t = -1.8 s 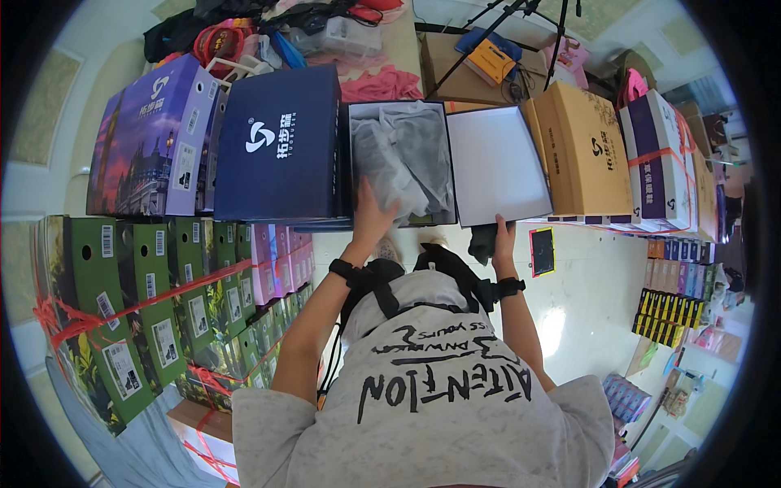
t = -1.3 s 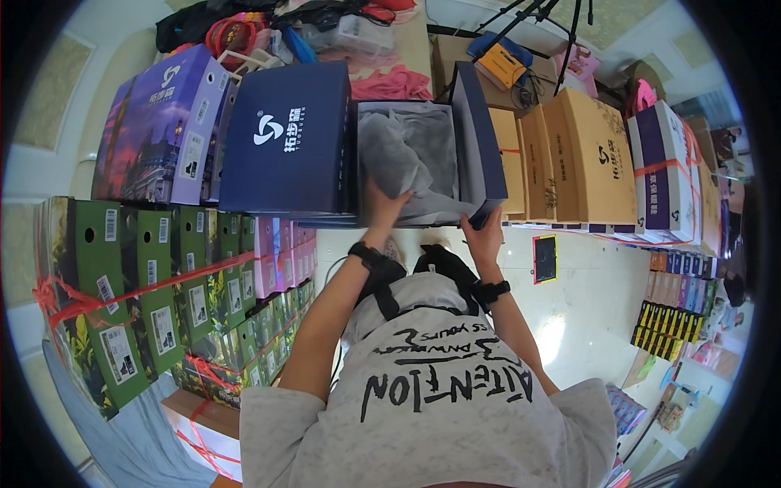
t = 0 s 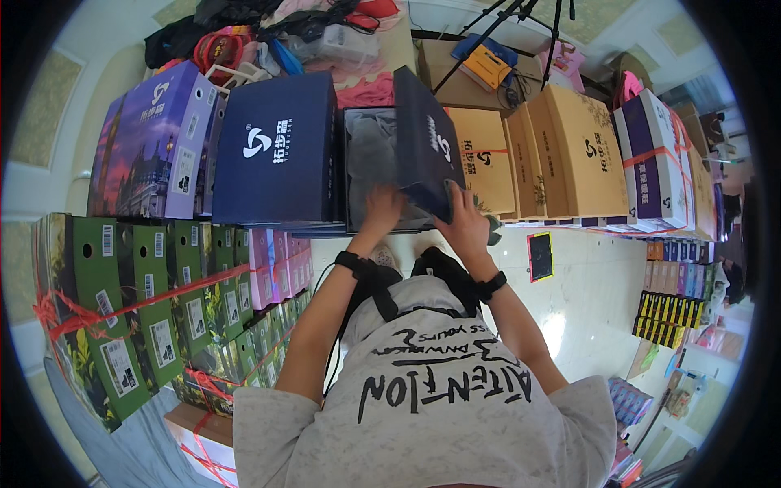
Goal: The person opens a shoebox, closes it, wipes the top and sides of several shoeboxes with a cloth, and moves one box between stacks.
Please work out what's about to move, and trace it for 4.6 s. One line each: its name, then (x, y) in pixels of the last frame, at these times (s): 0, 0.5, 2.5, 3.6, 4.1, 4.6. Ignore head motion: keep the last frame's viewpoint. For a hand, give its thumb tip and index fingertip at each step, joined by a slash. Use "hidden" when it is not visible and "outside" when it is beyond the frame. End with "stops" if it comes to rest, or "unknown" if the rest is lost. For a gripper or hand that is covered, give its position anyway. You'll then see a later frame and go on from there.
navy blue shoebox with hinged lid: (400, 165) (407, 162) (400, 164) (471, 138) (600, 159) (614, 164)
dark green cloth: (492, 229) (469, 202) (462, 234) (517, 255) (604, 270) (663, 254)
shoes wrapped in tissue paper: (373, 161) (353, 151) hidden hidden hidden hidden
left hand: (402, 207)/(397, 191) (377, 202)/(364, 199) (348, 210)/(360, 214) (354, 194)/(362, 183) (539, 162)/(531, 163) (571, 194)/(556, 186)
right hand: (439, 213)/(459, 179) (467, 189)/(482, 172) (461, 191)/(451, 190) (525, 221)/(518, 200) (631, 237)/(621, 223) (671, 248)/(677, 229)

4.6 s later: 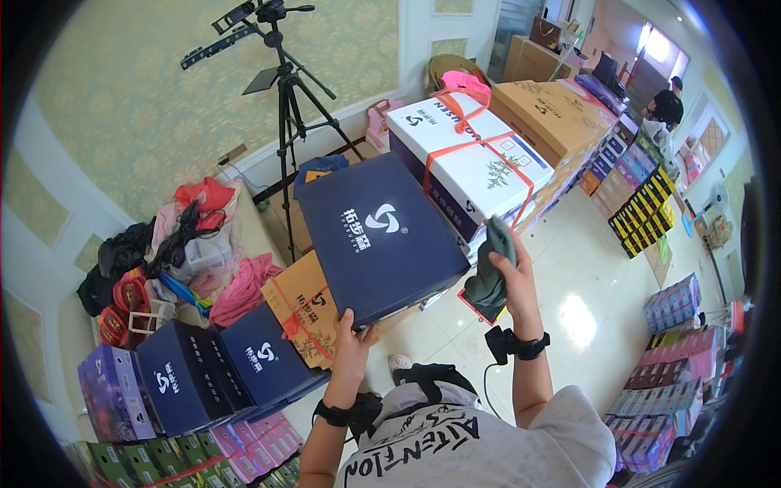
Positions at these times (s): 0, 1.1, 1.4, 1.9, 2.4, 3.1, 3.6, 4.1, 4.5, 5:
dark green cloth: (491, 271) (359, 334) (423, 259) (377, 266) (366, 285) (320, 193) (372, 276) (384, 177) (416, 194) (474, 282)
left hand: (347, 310)/(347, 303) (342, 331)/(329, 318) (335, 310)/(320, 294) (358, 302)/(328, 287) (348, 313)/(324, 295) (347, 300)/(329, 288) (355, 295)/(341, 285) (411, 289)/(373, 252) (413, 293)/(374, 257) (410, 294)/(376, 260)
right hand: (493, 256)/(495, 223) (376, 332)/(356, 326) (465, 241)/(433, 232) (386, 277)/(358, 248) (377, 305)/(341, 288) (308, 193)/(297, 172) (387, 311)/(354, 286) (373, 176)/(367, 163) (422, 197)/(414, 181) (483, 274)/(458, 247)

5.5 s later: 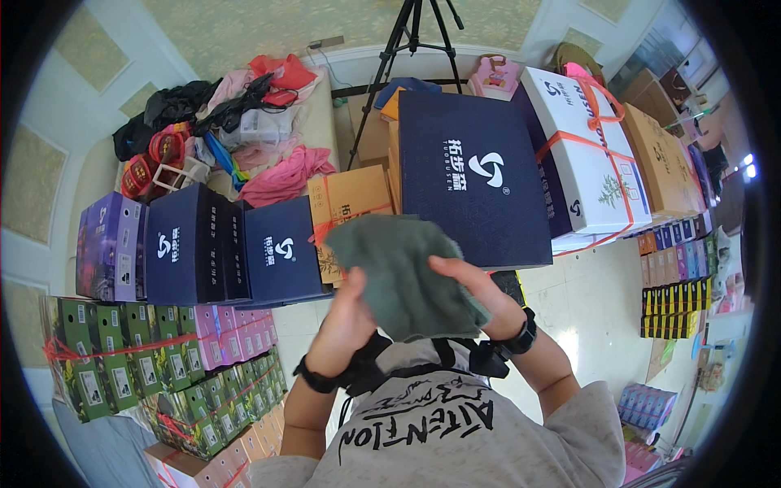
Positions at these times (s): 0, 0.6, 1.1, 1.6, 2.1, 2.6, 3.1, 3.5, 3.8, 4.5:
dark green cloth: (405, 276) (283, 244) (415, 240) (393, 116) (397, 299) (444, 277) (510, 280) (470, 284) (487, 304) (593, 182)
left hand: (360, 262)/(391, 243) (288, 246)/(294, 236) (434, 249)/(427, 230) (387, 97)/(414, 107) (370, 286)/(399, 279) (445, 252)/(448, 207) (450, 213)/(461, 187) unknown
right hand: (441, 254)/(405, 252) (485, 211)/(479, 183) (481, 224)/(479, 190) (479, 219)/(475, 189) (475, 225)/(476, 196) (465, 259)/(412, 255) (476, 293)/(496, 259) (461, 292)/(439, 283) (492, 305)/(490, 287) (561, 172)/(573, 146)

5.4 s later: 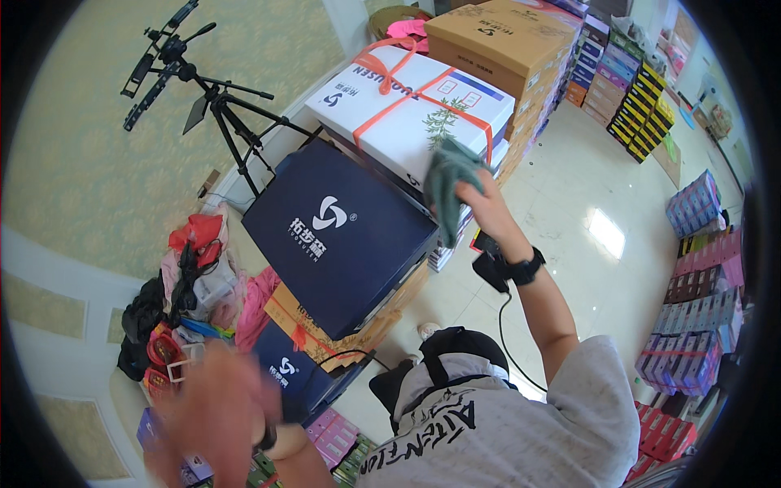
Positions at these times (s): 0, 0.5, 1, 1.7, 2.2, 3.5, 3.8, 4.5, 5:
dark green cloth: (449, 185) (510, 73) (425, 134) (424, 124) (466, 196) (353, 95) (336, 275) (294, 372) (287, 357)
left hand: (270, 407)/(239, 346) (351, 178)/(350, 160) (361, 145)/(355, 142) (361, 145)/(355, 148) (360, 147)/(353, 149) (323, 127)/(333, 125) (279, 301)/(340, 215) (272, 370)/(292, 353) (258, 357)/(273, 341)
right hand: (451, 183)/(444, 187) (493, 82)/(484, 64) (411, 166)/(386, 136) (404, 134)/(390, 110) (485, 169)/(433, 164) (363, 34)/(336, 47) (353, 196)/(309, 226) (284, 384)/(269, 347) (322, 295)/(307, 271)

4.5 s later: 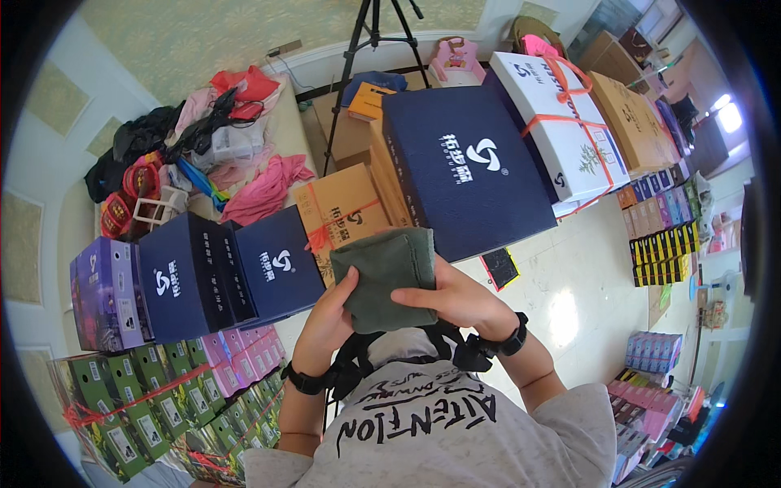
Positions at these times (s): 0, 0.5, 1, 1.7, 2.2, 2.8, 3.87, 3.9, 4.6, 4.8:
navy blue shoebox with hinged lid: (466, 168) (466, 168) (466, 168) (466, 168) (466, 168) (466, 168) (464, 174) (464, 173) (430, 166) (413, 163)
dark green cloth: (386, 279) (347, 257) (414, 227) (380, 133) (434, 288) (463, 300) (456, 307) (473, 299) (489, 269) (474, 276)
left hand: (349, 265)/(370, 256) (311, 240)/(338, 231) (427, 243)/(433, 225) (394, 129)/(405, 136) (416, 304)/(431, 298) (454, 255)/(464, 229) (430, 206)/(404, 170) (425, 208)/(395, 174) (351, 172)/(374, 178) (328, 172)/(349, 174)
right hand: (395, 290)/(382, 239) (471, 219)/(477, 189) (469, 196)/(470, 178) (465, 193)/(467, 176) (474, 203)/(478, 178) (497, 313)/(474, 290) (487, 299)/(471, 287) (497, 297)/(483, 284) (511, 263)/(498, 251) (503, 268)/(487, 252)

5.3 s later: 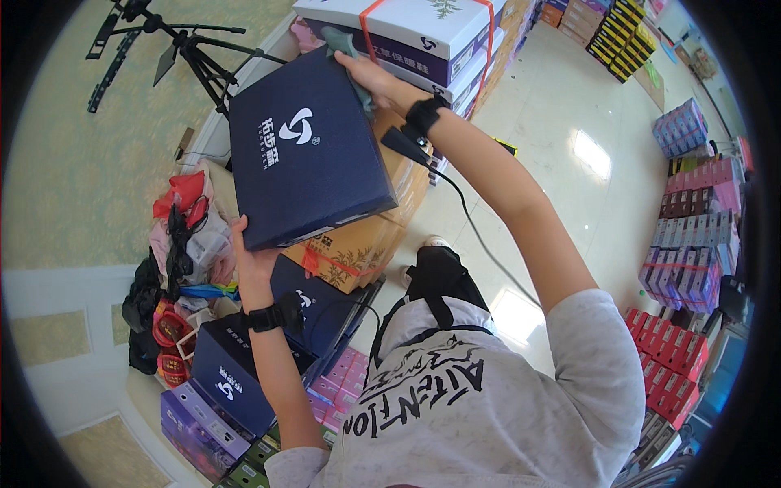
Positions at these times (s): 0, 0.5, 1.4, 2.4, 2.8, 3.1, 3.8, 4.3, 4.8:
navy blue shoebox with hinged lid: (310, 149) (324, 143) (340, 97) stops
dark green cloth: (348, 63) (448, 217) (431, 189) (396, 291) (393, 338) (373, 351) (345, 385) (360, 383) (363, 385)
left hand: (242, 215)/(262, 200) (269, 218)/(283, 199) (303, 203)/(308, 172) (411, 313)/(403, 294) (382, 358)/(382, 360) (352, 365)/(350, 368) (333, 381)/(334, 371) (361, 396)/(354, 387) (319, 390)/(324, 379)
right hand: (340, 50)/(332, 62) (465, 193)/(443, 192) (500, 151)/(442, 158) (401, 287)/(399, 282) (399, 318)/(390, 311) (389, 324)/(382, 319) (373, 389)/(359, 395) (372, 378)/(352, 370) (386, 383)/(360, 358)

